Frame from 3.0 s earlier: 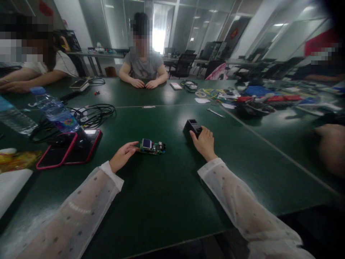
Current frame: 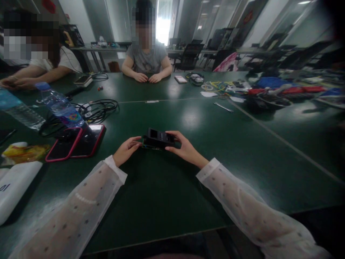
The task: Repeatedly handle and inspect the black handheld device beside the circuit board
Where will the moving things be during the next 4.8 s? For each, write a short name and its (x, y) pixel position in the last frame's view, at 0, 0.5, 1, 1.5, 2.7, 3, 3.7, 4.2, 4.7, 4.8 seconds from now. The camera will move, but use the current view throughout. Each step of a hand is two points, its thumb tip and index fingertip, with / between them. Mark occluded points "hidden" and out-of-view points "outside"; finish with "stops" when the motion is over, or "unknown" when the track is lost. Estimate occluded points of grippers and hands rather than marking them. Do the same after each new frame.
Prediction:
black handheld device casing: (162, 139) (157, 147) (155, 148) (155, 148) (154, 148) (155, 147) (160, 139) (197, 119) (196, 125) (195, 124)
left hand: (139, 144)/(142, 137) (144, 147)/(141, 137) (144, 149)/(141, 137) (144, 152)/(142, 138) (143, 142)/(144, 139) (142, 142)/(144, 139) stops
right hand: (168, 148)/(166, 133) (164, 153)/(161, 139) (166, 147)/(164, 135) (168, 150)/(165, 136) (165, 156)/(161, 140) (161, 158)/(160, 142) (165, 148)/(166, 135) (197, 125)/(206, 119) (195, 129)/(205, 124) (194, 130)/(204, 124)

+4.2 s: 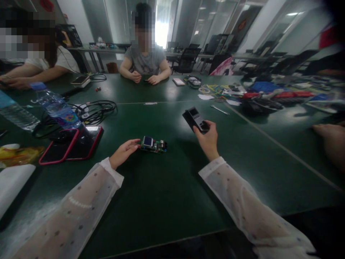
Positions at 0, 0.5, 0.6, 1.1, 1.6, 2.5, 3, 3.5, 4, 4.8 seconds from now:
black handheld device casing: (195, 121) (193, 127) (193, 126) (191, 126) (191, 126) (184, 123) (160, 137) (155, 147) (153, 150) (153, 150)
left hand: (138, 146)/(141, 140) (138, 146)/(141, 140) (138, 146)/(140, 140) (138, 146)/(140, 140) (138, 147)/(141, 141) (138, 147)/(141, 141) (138, 146)/(141, 141) (140, 145)/(141, 140) (141, 150)/(140, 140) (142, 152)/(141, 141)
right hand: (195, 127)/(203, 121) (193, 131)/(202, 126) (192, 132)/(202, 126) (190, 133)/(201, 126) (190, 132)/(200, 126) (185, 129)/(190, 123) (167, 147)/(167, 133) (162, 156)/(160, 141) (165, 148)/(163, 137) (166, 149)/(165, 139)

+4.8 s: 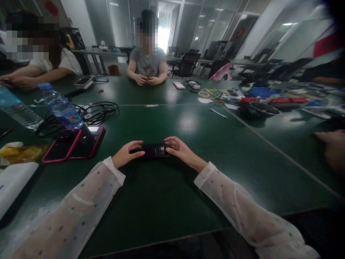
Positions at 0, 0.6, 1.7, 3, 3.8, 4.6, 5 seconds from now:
black handheld device casing: (154, 150) (154, 148) (165, 138) (165, 137) (193, 127) (191, 128) (190, 129)
left hand: (144, 152)/(142, 142) (143, 146)/(143, 143) (140, 146)/(143, 140) (147, 156)/(148, 146) (147, 156)/(148, 146) unknown
right hand: (167, 150)/(166, 140) (164, 152)/(161, 142) (167, 146)/(170, 136) (168, 146)/(172, 132) (192, 133)/(201, 127) (190, 134)/(199, 129) (190, 134)/(199, 129)

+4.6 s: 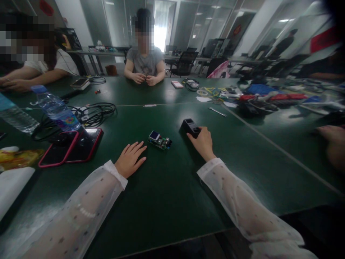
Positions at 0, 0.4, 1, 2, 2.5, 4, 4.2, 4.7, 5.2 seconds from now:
black handheld device casing: (190, 128) (189, 128) (190, 128) (183, 124) (164, 135) (155, 150) (154, 150) (156, 148) (154, 146)
right hand: (189, 134)/(198, 128) (189, 134)/(198, 128) (189, 134)/(198, 128) (184, 132)/(191, 124) (168, 144)/(172, 130) (164, 157)/(160, 144) (164, 158)/(160, 143) (164, 157)/(161, 141) (165, 152)/(162, 140)

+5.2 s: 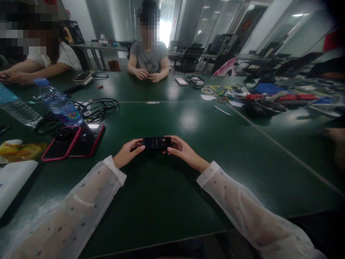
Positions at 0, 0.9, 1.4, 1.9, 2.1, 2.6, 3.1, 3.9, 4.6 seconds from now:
black handheld device casing: (157, 144) (156, 145) (156, 144) (156, 144) (156, 143) (157, 144) (158, 146) (164, 139) (169, 136)
right hand: (168, 150)/(165, 138) (170, 149)/(165, 138) (170, 146)/(166, 136) (171, 147)/(166, 138) (170, 147)/(166, 138) (168, 156)/(165, 138) (165, 156)/(164, 140) (167, 148)/(171, 137) (169, 145)/(176, 138)

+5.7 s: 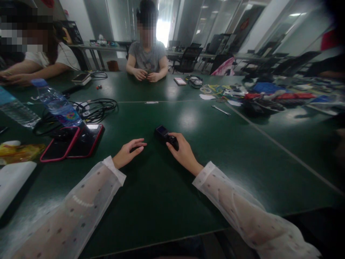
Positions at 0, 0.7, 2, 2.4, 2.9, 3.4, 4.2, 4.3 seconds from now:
black handheld device casing: (165, 137) (164, 136) (189, 126) stops
left hand: (143, 147)/(145, 140) (144, 149)/(145, 140) (143, 149)/(146, 141) (143, 149)/(146, 141) (147, 155)/(151, 147) stops
right hand: (169, 144)/(168, 134) (167, 146)/(166, 137) (192, 133)/(195, 125) stops

